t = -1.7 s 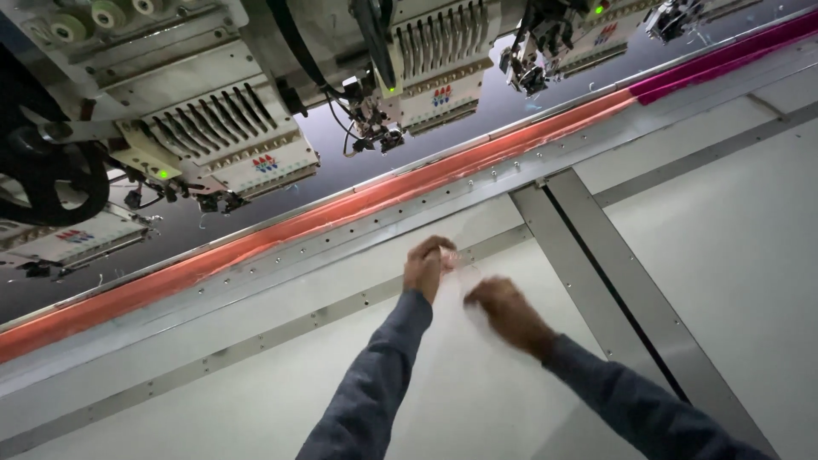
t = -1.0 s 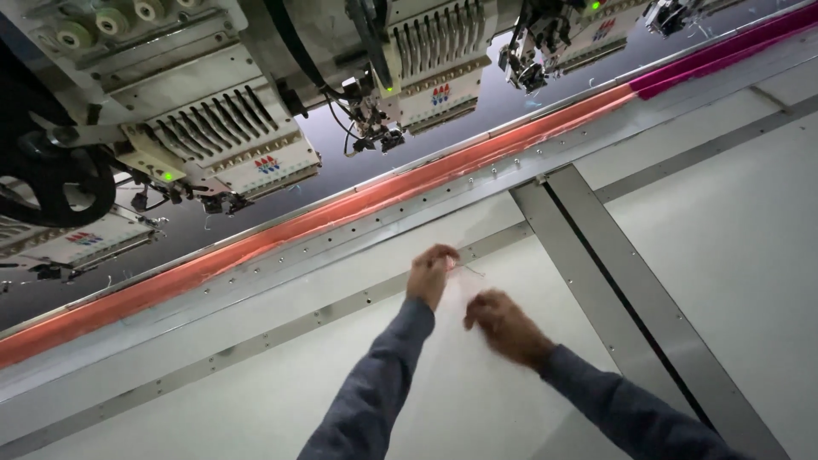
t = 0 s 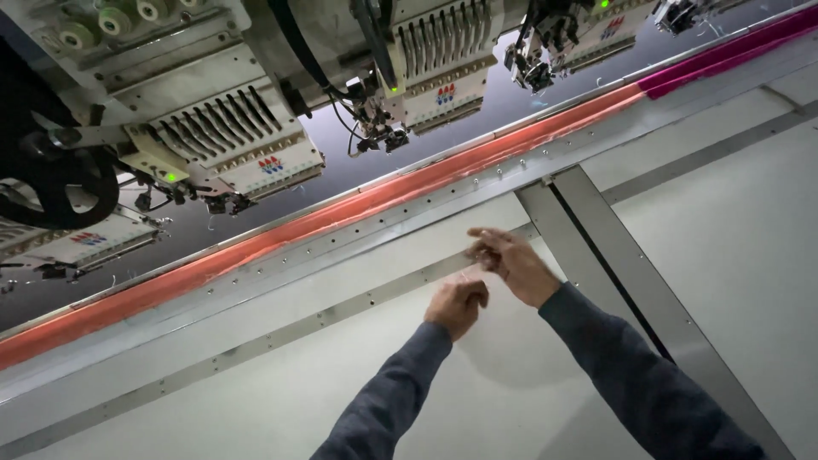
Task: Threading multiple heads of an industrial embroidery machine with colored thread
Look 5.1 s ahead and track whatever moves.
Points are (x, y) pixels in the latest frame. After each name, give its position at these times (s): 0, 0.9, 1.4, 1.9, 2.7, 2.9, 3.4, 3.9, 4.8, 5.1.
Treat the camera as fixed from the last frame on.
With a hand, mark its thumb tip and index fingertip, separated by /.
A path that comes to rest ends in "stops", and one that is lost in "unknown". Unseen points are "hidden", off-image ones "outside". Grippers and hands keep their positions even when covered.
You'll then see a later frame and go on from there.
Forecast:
bunch of pink thread: (470, 276) (480, 312) (474, 287) (465, 238) (474, 269) (426, 251) (443, 345) outside outside outside
left hand: (477, 289)/(485, 299) (473, 354)/(478, 354) (465, 299)/(479, 306) (451, 231)/(469, 221) (464, 264)/(481, 262) (417, 273)/(436, 253) (423, 364)/(441, 364) outside outside outside
right hand: (483, 236)/(467, 236) (466, 131)/(474, 120) (453, 142)/(452, 138) (481, 223)/(475, 228) (455, 114)/(458, 126) (414, 235)/(410, 258) (464, 330)/(455, 348) outside outside outside

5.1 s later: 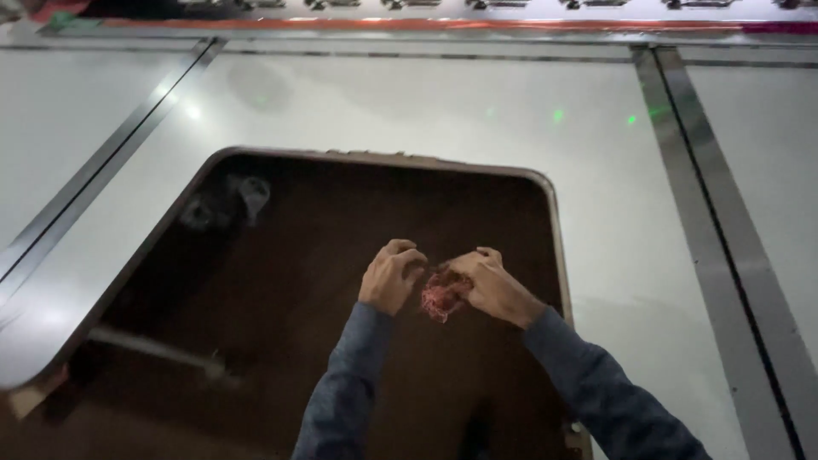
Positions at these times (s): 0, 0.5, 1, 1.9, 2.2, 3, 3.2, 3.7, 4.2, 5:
bunch of pink thread: (440, 296) (419, 454) hidden hidden hidden hidden hidden hidden hidden hidden
left hand: (420, 271)/(424, 263) (400, 352)/(405, 337) (624, 414)/(613, 379) outside outside outside outside (767, 64)/(750, 56) (700, 53)/(694, 44) (697, 57)/(694, 48)
right hand: (451, 289)/(448, 283) (427, 378)/(425, 353) (645, 437)/(638, 396) outside outside outside outside (782, 59)/(772, 56) (713, 25)/(708, 25) (681, 34)/(679, 32)

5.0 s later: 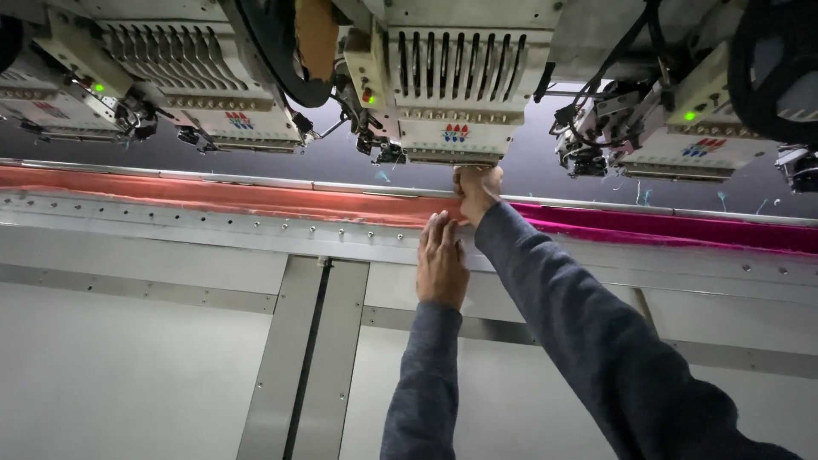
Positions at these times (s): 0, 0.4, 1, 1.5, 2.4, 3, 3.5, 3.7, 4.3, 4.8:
thin strands of peach thread: hidden hidden (473, 267) (486, 314) (484, 339) (496, 339) (516, 349) (496, 338) (524, 366) (498, 335)
left hand: (459, 245)/(457, 224) (461, 248)/(459, 227) (472, 239)/(478, 237) (476, 316)/(484, 314) (473, 309)/(490, 302) (478, 326)/(496, 323) (503, 362)/(512, 363) (479, 335)/(492, 330) (512, 372)/(512, 387) (481, 331)/(492, 322)
right hand: (464, 165)/(461, 162) (463, 172)/(462, 174) (479, 310)/(488, 293) (515, 284)/(498, 280) (504, 405)/(503, 417) (515, 347)/(503, 346) (524, 305)/(501, 296) (511, 337)/(501, 332) (531, 310)/(514, 299) (522, 348)/(508, 331)

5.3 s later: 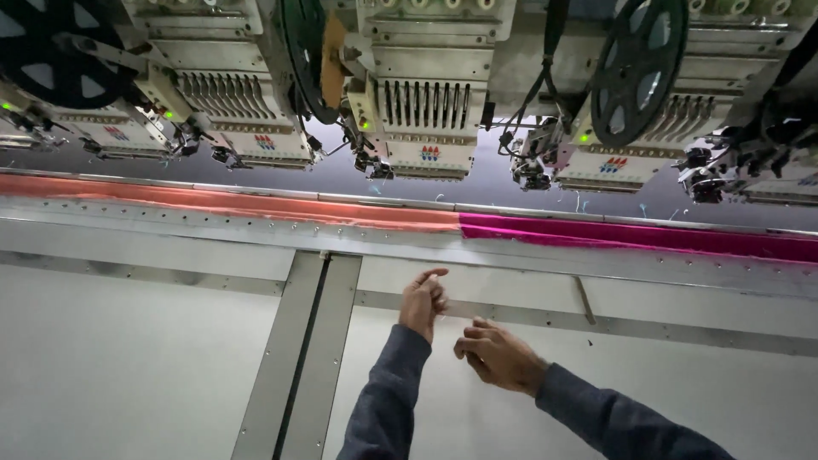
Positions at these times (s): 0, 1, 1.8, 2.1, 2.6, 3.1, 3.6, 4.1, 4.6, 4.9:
thin strands of peach thread: (455, 310) (451, 288) (541, 298) (570, 289) (596, 273) (593, 271) (584, 278) (602, 290) (606, 299) (598, 296)
left hand: (434, 280)/(448, 271) (443, 300)/(451, 299) (538, 299)/(546, 307) (565, 291)/(578, 299) (597, 274)/(610, 284) (593, 273)/(606, 281) (582, 281)/(595, 289) (591, 267)/(603, 262) (586, 311)/(600, 316) (583, 287)/(604, 287)
right hand: (463, 355)/(459, 360) (438, 170)/(454, 170) (553, 268)/(554, 289) (611, 227)/(606, 230) (586, 200)/(579, 200) (584, 197)/(585, 189) (601, 207)/(612, 199) (609, 315)/(611, 303) (634, 286)/(620, 284) (623, 328)/(612, 329)

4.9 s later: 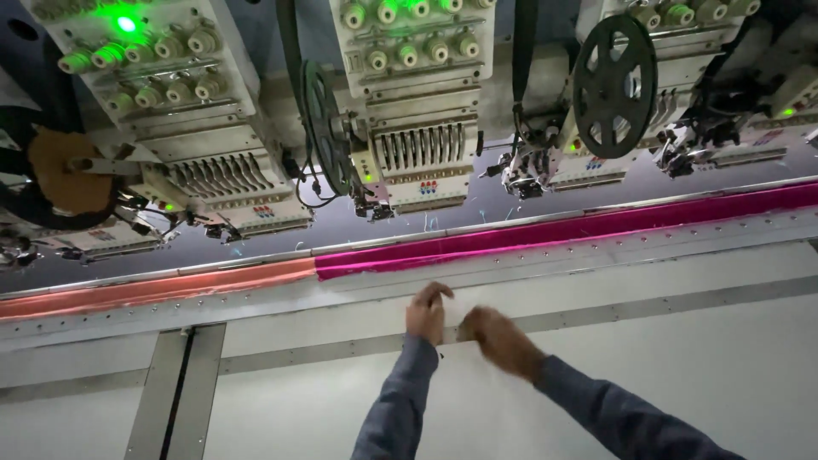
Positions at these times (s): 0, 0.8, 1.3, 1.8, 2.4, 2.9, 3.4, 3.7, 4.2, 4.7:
thin strands of peach thread: (449, 307) (465, 311) (454, 325) (447, 303) (448, 306) (446, 301) (448, 283) (451, 315) (460, 325) (490, 362)
left hand: (437, 300)/(453, 297) (452, 321)/(465, 319) (448, 302)/(455, 294) (441, 307)/(455, 307) (447, 310)/(462, 308) (441, 305)/(455, 298) (448, 290)/(459, 297) (450, 314)/(454, 307) (448, 315)/(458, 310) (476, 372)/(486, 374)
right hand: (472, 333)/(463, 336) (476, 301)/(464, 300) (470, 351)/(465, 356) (468, 244)/(462, 240) (436, 133)/(440, 129) (445, 136)/(445, 134) (444, 156)/(444, 152) (445, 194)/(449, 194) (476, 318)/(467, 328) (481, 283)/(466, 280)

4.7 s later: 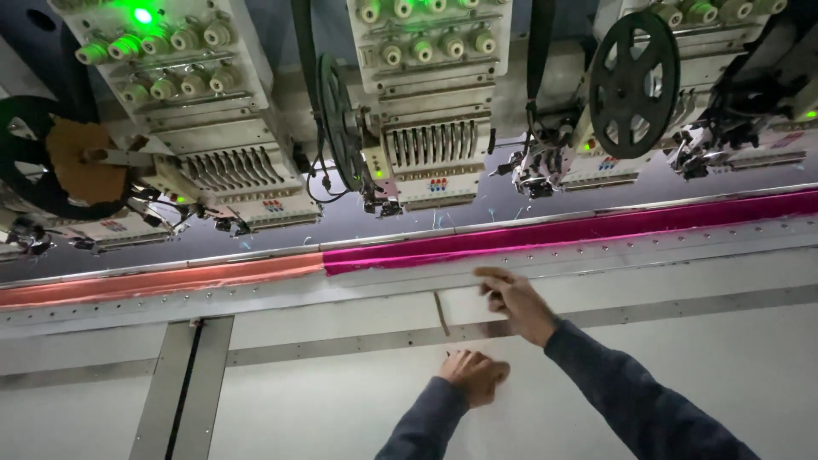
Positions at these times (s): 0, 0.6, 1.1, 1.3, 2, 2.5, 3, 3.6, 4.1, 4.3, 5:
thin strands of peach thread: (496, 360) (465, 304) (464, 317) (466, 322) (527, 330) (226, 331) (142, 332) (140, 337) (138, 339) (138, 338) (138, 371)
left hand: (481, 370)/(491, 372) (458, 318)/(467, 312) (466, 324)/(472, 326) (465, 327)/(472, 330) (524, 332)/(532, 336) (223, 332)/(235, 339) (143, 331)/(152, 338) (141, 336)/(152, 341) (137, 334)/(149, 344) (136, 331)/(150, 339) (157, 381)/(165, 391)
right hand: (488, 281)/(473, 278) (476, 286)/(463, 285) (438, 198)/(445, 203) (443, 203)/(440, 203) (550, 290)/(550, 308) (281, 275)/(286, 264) (230, 238)/(229, 237) (204, 245)/(217, 239) (202, 249)/(221, 243) (170, 257)/(192, 251) (100, 323)/(122, 327)

